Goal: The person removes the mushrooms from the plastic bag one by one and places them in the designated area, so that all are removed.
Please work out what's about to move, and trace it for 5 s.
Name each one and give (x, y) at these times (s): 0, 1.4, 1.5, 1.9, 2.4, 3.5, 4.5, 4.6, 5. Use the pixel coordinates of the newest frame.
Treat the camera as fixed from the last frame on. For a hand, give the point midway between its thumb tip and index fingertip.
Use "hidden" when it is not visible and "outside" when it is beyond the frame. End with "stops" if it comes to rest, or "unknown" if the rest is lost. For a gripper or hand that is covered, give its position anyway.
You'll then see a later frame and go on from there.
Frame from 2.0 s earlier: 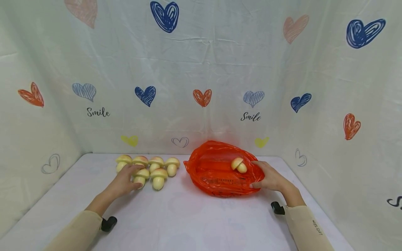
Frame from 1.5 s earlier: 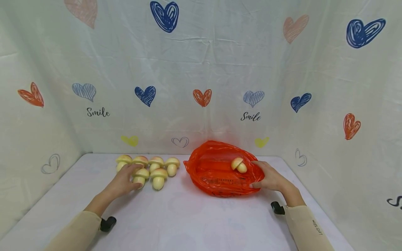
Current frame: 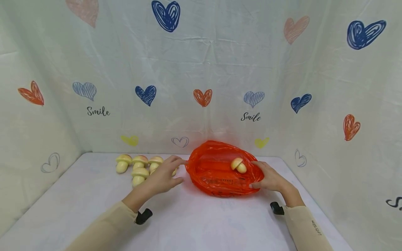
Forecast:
left hand: (184, 173) (234, 167) (236, 167) (239, 166) (240, 166) (242, 170) (237, 172) stops

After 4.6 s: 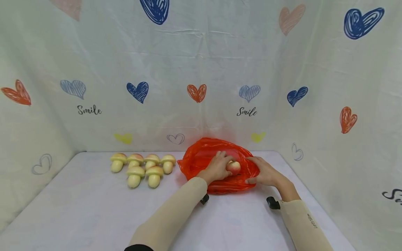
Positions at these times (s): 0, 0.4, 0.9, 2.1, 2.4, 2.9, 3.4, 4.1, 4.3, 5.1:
cream toy mushroom: (234, 167) (232, 168) (233, 171) (231, 171) (230, 167) (224, 168) (214, 173) (185, 175) (174, 175) (126, 168)
left hand: (233, 169) (234, 170) (233, 172) (233, 171) (232, 168) (226, 169) (215, 174) (185, 177) (174, 176) (124, 170)

